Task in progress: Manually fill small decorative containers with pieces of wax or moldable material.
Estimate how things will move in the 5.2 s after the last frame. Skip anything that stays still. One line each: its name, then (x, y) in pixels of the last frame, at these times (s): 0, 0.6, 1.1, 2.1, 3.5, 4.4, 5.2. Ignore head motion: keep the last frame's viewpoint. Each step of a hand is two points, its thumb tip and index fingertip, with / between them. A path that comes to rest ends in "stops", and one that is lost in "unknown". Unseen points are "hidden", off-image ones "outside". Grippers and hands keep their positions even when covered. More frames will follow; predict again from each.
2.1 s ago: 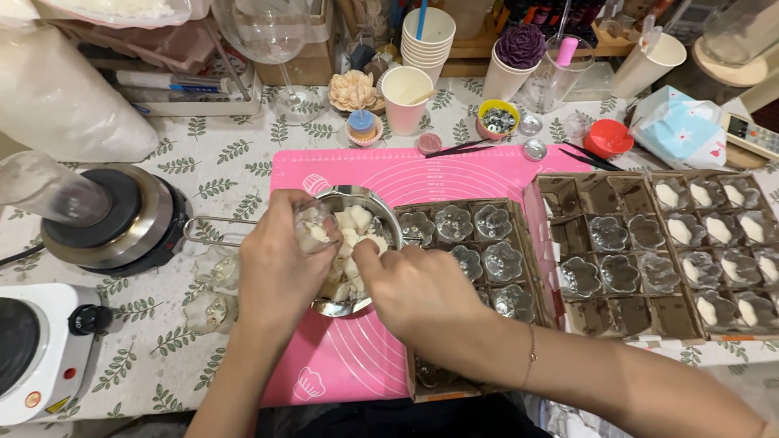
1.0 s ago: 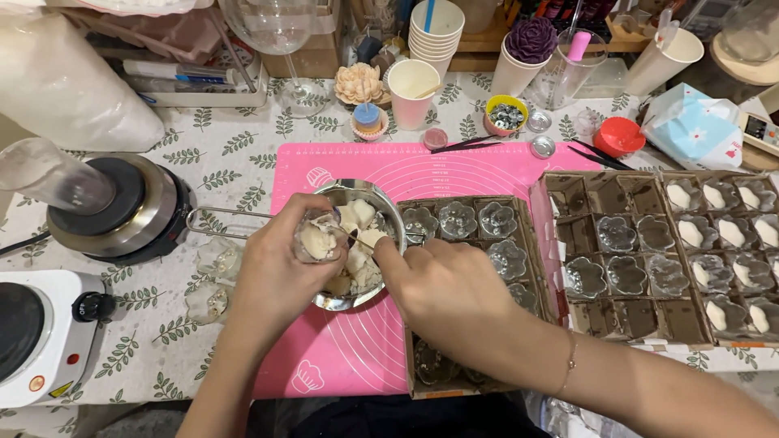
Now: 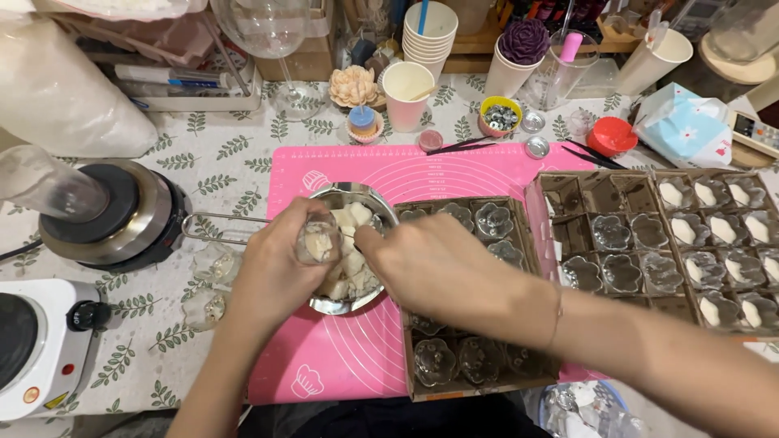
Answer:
small flower-shaped glass cup: (316, 241) (315, 216) (322, 233) (323, 235) (308, 238) (309, 250) (294, 234)
thin metal spatula with white handle: (348, 236) (385, 242) (354, 236) (365, 232) (352, 245) (338, 237) (347, 228)
left hand: (337, 250)/(322, 210) (327, 242)/(306, 174) (341, 235)/(320, 204) (345, 250)/(326, 214) (329, 240)/(302, 213) (333, 258)/(305, 222) (314, 252)/(290, 211)
right hand: (389, 258)/(381, 241) (397, 254)/(397, 245) (388, 277)/(390, 265) (384, 250)/(396, 244) (375, 270)/(381, 261) (358, 239)/(369, 248) (372, 240)/(377, 240)

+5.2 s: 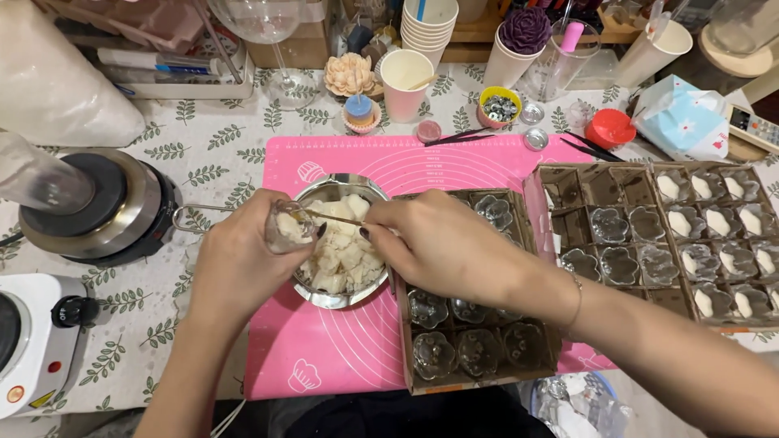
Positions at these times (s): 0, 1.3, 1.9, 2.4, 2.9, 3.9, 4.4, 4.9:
small flower-shaped glass cup: (290, 226) (270, 207) (277, 220) (302, 223) (298, 218) (318, 221) (310, 226) (322, 231)
thin metal spatula with white handle: (344, 220) (363, 244) (384, 233) (342, 240) (338, 250) (346, 239) (354, 231) (355, 241)
left hand: (310, 244)/(285, 203) (299, 218)/(273, 178) (314, 234)/(268, 192) (321, 233)/(279, 193) (320, 233)/(278, 188) (335, 240)/(296, 193) (343, 237)/(301, 197) (355, 243)/(322, 206)
right hand: (371, 232)/(376, 233) (393, 253)/(385, 262) (410, 245)/(403, 237) (380, 276)/(379, 271) (362, 270)/(381, 274) (400, 281)/(391, 271) (393, 264)/(404, 269) (414, 281)/(402, 258)

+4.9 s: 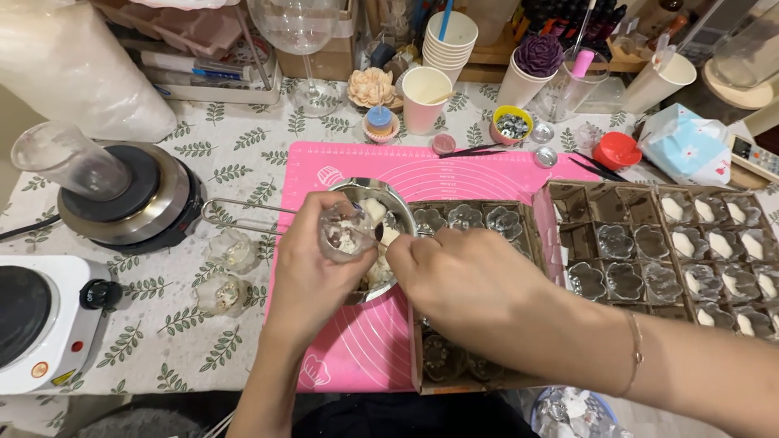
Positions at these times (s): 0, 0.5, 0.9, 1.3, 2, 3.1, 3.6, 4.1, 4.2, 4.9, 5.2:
small flower-shaped glass cup: (347, 232) (341, 236) (338, 243) (331, 246) (345, 259) (354, 263) (351, 261) (349, 276) (347, 276) (328, 236) (309, 237)
thin metal spatula with white handle: (380, 242) (387, 240) (389, 246) (380, 238) (392, 257) (398, 266) (407, 252) (383, 270) (377, 270) (381, 246) (367, 261)
left hand: (376, 246)/(348, 209) (372, 251)/(348, 215) (374, 260)/(353, 225) (354, 274)/(357, 243) (367, 293)/(374, 259) (370, 296)/(372, 264) (380, 294)/(379, 252) (368, 315)/(377, 273) (365, 314)/(374, 272) (354, 249)/(333, 207) (326, 256)/(306, 207)
right hand: (432, 283)/(423, 261) (440, 279)/(427, 244) (437, 283)/(434, 273) (435, 271)/(413, 235) (449, 289)/(441, 271) (453, 284)/(434, 249) (485, 277)/(438, 232) (459, 292)/(415, 244) (459, 284)/(413, 242) (406, 257)/(397, 240) (381, 275)/(370, 255)

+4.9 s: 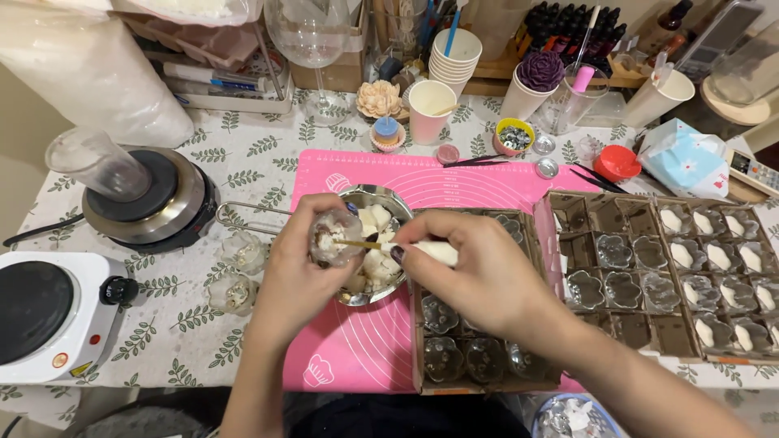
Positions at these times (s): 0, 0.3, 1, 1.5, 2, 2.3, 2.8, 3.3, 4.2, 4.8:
small flower-shaped glass cup: (335, 237) (318, 239) (325, 260) (339, 272) (356, 277) (344, 272) (356, 287) (336, 272) (333, 271) (328, 246)
thin metal spatula with white handle: (385, 247) (372, 261) (355, 289) (387, 274) (395, 286) (387, 277) (389, 285) (372, 280) (371, 283) (360, 279)
left hand: (359, 251)/(340, 210) (333, 257)/(315, 210) (330, 277)/(322, 229) (362, 279)/(348, 240) (375, 296)/(371, 254) (365, 290)/(355, 246) (367, 307)/(375, 265) (354, 291)/(353, 242) (344, 287)/(339, 240) (320, 261)/(326, 222)
right hand: (408, 257)/(401, 241) (385, 275)/(375, 255) (381, 305)/(370, 291) (412, 286)/(403, 277) (422, 299)/(424, 296) (418, 290)/(421, 285) (413, 289)/(436, 289) (400, 287)/(410, 287) (394, 290)/(399, 305) (370, 305)/(384, 315)

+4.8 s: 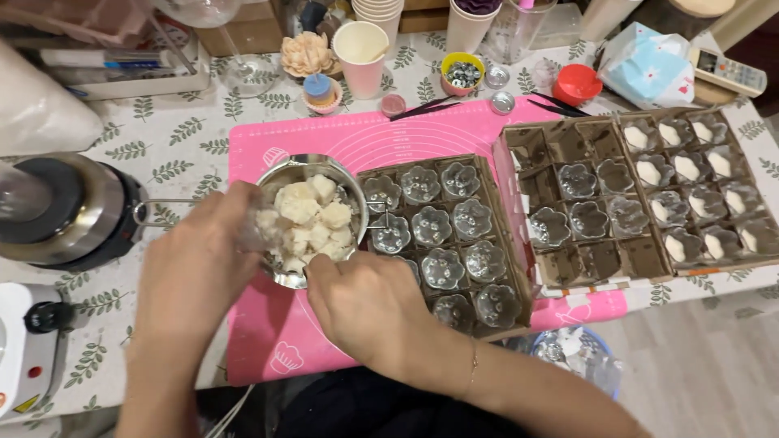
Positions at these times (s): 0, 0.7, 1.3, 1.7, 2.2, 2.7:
small flower-shaped glass cup: (259, 226) (231, 219) (228, 226) (237, 219) (223, 210) (233, 228)
thin metal spatula with white handle: (299, 255) (298, 238) (267, 261) (261, 251) (263, 255) (266, 259)
left hand: (254, 243)/(249, 200) (243, 227)/(223, 190) (223, 242)/(220, 190) (225, 224)/(232, 185) (224, 212)/(215, 180) (237, 234)/(223, 198)
right hand: (314, 281)/(333, 289) (314, 261)/(326, 272) (273, 274)/(280, 276) (281, 275)/(290, 288) (307, 263)/(320, 283) (277, 274)/(292, 278)

